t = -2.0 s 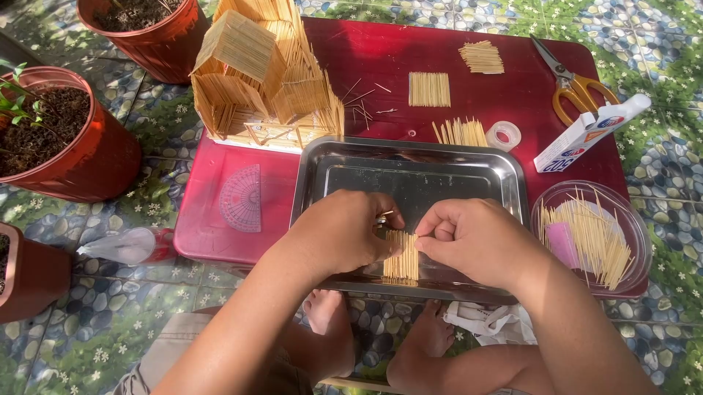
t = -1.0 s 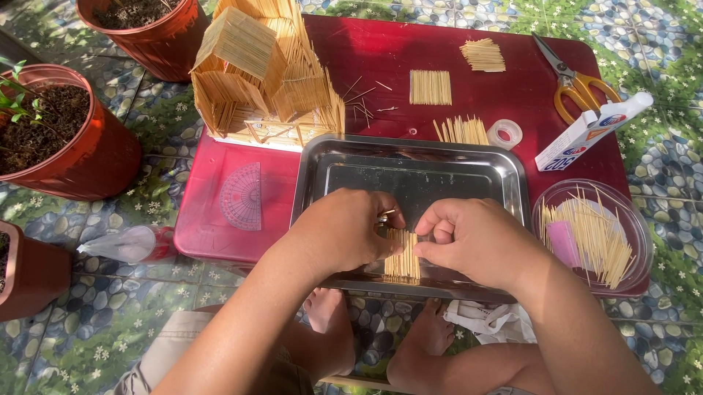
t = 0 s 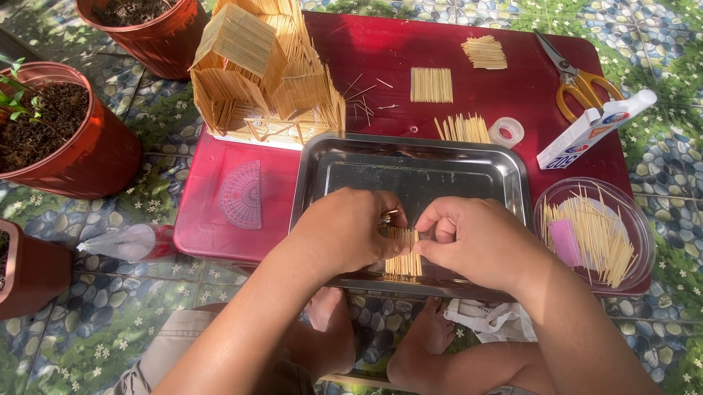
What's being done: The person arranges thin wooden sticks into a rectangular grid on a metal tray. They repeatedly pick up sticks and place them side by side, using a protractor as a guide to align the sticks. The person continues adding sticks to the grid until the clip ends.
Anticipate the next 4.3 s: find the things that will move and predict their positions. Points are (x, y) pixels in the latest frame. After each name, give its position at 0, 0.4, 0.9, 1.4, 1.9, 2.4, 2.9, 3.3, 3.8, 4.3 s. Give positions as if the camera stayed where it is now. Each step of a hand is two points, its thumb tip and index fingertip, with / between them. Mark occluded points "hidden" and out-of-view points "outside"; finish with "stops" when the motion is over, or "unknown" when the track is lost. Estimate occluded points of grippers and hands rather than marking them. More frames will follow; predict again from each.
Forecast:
small bunch of wooden sticks: (388, 215) (388, 215) (390, 216) (391, 216) (389, 217) (389, 216) (390, 217) (390, 217) (381, 193) (389, 196)
left hand: (401, 251)/(396, 228) (404, 253)/(396, 228) (407, 255)/(399, 227) (406, 256)/(399, 227) (408, 257)/(397, 227) (406, 257)/(399, 227) (407, 255)/(397, 226) (406, 254)/(398, 228) (391, 211)/(405, 201) (398, 211)/(410, 172)
right hand: (427, 249)/(422, 237) (423, 255)/(420, 236) (425, 252)/(423, 236) (422, 254)/(419, 236) (422, 254)/(418, 234) (426, 253)/(422, 240) (426, 252)/(425, 241) (425, 252)/(424, 242) (436, 222)/(431, 212) (420, 204)/(414, 197)

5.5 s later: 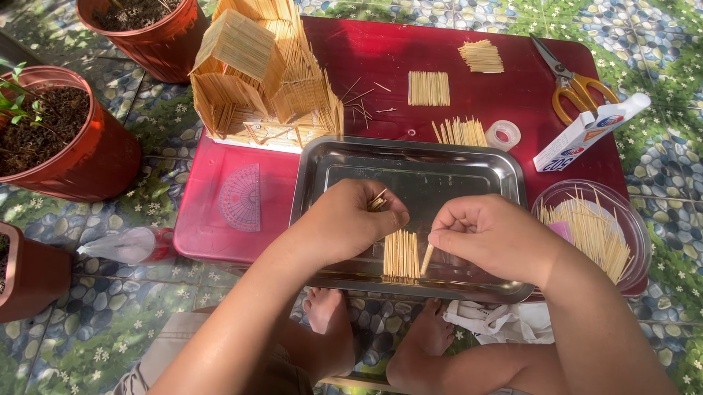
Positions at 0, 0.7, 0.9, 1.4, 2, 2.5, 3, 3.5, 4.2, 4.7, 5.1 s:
small bunch of wooden sticks: (378, 201) (378, 210) (379, 210) (381, 212) (383, 212) (384, 214) (389, 216) stops
left hand: (399, 225)/(403, 225) (390, 243)/(390, 226) (391, 247)/(391, 225) (390, 248)/(392, 225) (390, 249)/(391, 225) (392, 250)/(391, 226) (407, 259)/(390, 230) (413, 258)/(386, 227) (415, 258)/(385, 221) stops
right hand: (436, 238)/(437, 248) (438, 246)/(431, 238) (435, 245)/(429, 237) (432, 245)/(428, 238) (431, 247)/(429, 238) (428, 256)/(427, 236) (427, 266)/(428, 234) (426, 266)/(428, 234) (425, 269)/(428, 237) (426, 267)/(428, 239) (427, 262)/(427, 244)

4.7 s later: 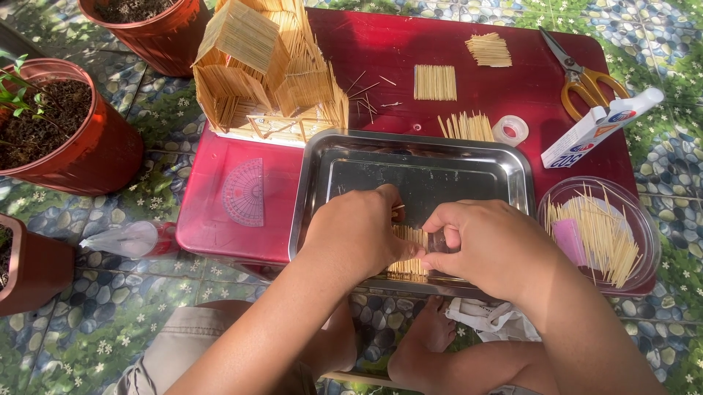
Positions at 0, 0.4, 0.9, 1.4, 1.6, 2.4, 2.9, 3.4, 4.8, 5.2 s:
small bunch of wooden sticks: (395, 210) (396, 208) (386, 203) (386, 203) (386, 201) (402, 194) (398, 193) (394, 198) (418, 212) (418, 213)
thin wooden stick: hidden hidden hidden hidden hidden hidden (421, 209) (429, 208) (432, 256) (431, 254)
left hand: (421, 255)/(391, 218) (419, 253)/(391, 216) (408, 235)/(389, 221) (391, 236)/(389, 222) (395, 232)/(393, 220) (407, 205)/(431, 199) (408, 210)/(429, 211) (427, 218)/(428, 218) (433, 257)/(414, 217) (431, 256)/(412, 216)
right hand: (431, 263)/(433, 235) (433, 259)/(432, 240) (438, 259)/(433, 234) (436, 256)/(428, 255) (436, 247)/(429, 246) (437, 198)/(429, 184) (449, 193)/(442, 200) (437, 204)/(432, 202) (445, 240)/(437, 231) (443, 240)/(436, 232)

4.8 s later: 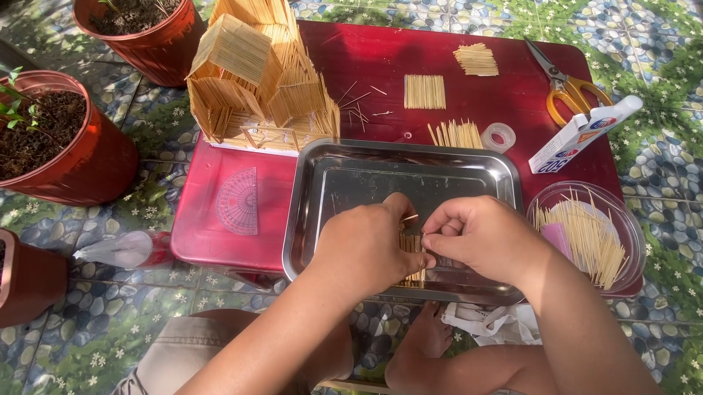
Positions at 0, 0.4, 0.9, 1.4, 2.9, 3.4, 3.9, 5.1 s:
clear plastic protractor: (237, 202) (237, 202) (237, 202) (237, 202) (237, 202) (237, 202) (237, 202) (210, 196)
small bunch of wooden sticks: (409, 218) (409, 219) (409, 219) (408, 218) (409, 216) (408, 216) (381, 189) hidden
left hand: (424, 262)/(405, 223) (422, 262)/(403, 222) (418, 261)/(403, 222) (420, 264)/(402, 224) (422, 263)/(403, 225) (422, 259)/(404, 227) (388, 205)/(405, 202) (205, 208)/(173, 223)
right hand: (436, 245)/(428, 237) (434, 245)/(428, 237) (437, 245)/(428, 237) (434, 244)/(428, 238) (430, 244)/(430, 231) (430, 244)/(429, 234) (441, 219)/(436, 216) (451, 197)/(434, 201)

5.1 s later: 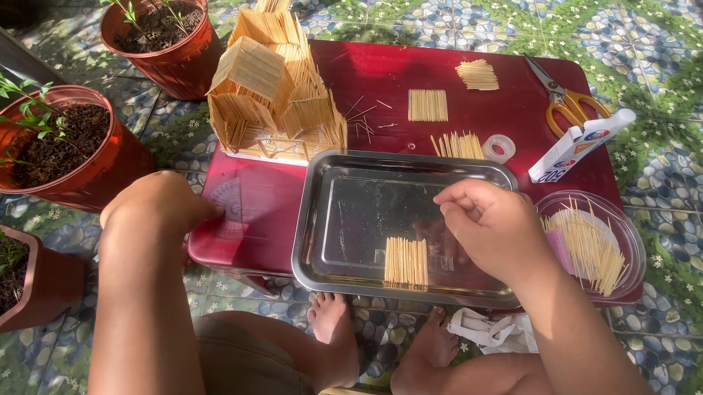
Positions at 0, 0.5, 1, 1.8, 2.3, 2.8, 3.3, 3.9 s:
clear plastic protractor: (225, 203) (220, 199) (208, 194) (412, 208) (413, 209) (414, 218) stops
left hand: (220, 214)/(190, 228) (241, 202)/(195, 229) (227, 193)/(186, 222) (392, 202)/(391, 205) (385, 204)/(386, 204) (384, 213)/(387, 211) stops
right hand: (451, 205)/(436, 208) (450, 205)/(435, 209) (451, 205)/(437, 209) (441, 217)/(433, 216) (445, 221)/(439, 218) (446, 228)/(443, 225) (445, 233)/(444, 228) (448, 228)/(447, 223)

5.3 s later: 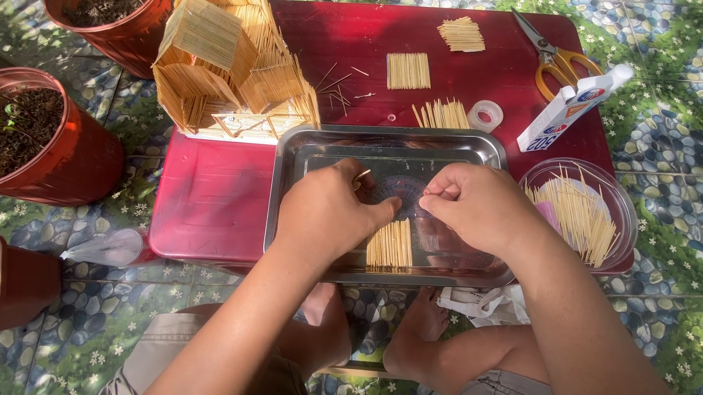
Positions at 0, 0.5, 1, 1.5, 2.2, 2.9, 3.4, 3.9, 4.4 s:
clear plastic protractor: (400, 195) (400, 196) (398, 197) (400, 198) (399, 198) (361, 158) (338, 171) (329, 170) (329, 170)
small bunch of wooden sticks: (361, 178) (371, 179) (367, 181) (372, 186) (371, 186) (320, 152) (304, 133) (384, 188) (390, 204)
left hand: (392, 206)/(366, 191) (405, 214)/(366, 189) (380, 193)/(374, 186) (379, 199)/(377, 190) (380, 201)/(377, 189) (332, 165)/(331, 159) (318, 147)/(322, 125) (391, 198)/(408, 176) (399, 217)/(419, 189)
right hand: (427, 217)/(423, 209) (432, 209)/(428, 202) (430, 205)/(428, 198) (428, 210)/(427, 203) (427, 215)/(426, 202) (430, 197)/(424, 187) (433, 194)/(427, 183) (429, 175)/(415, 166) (415, 186)/(410, 186)

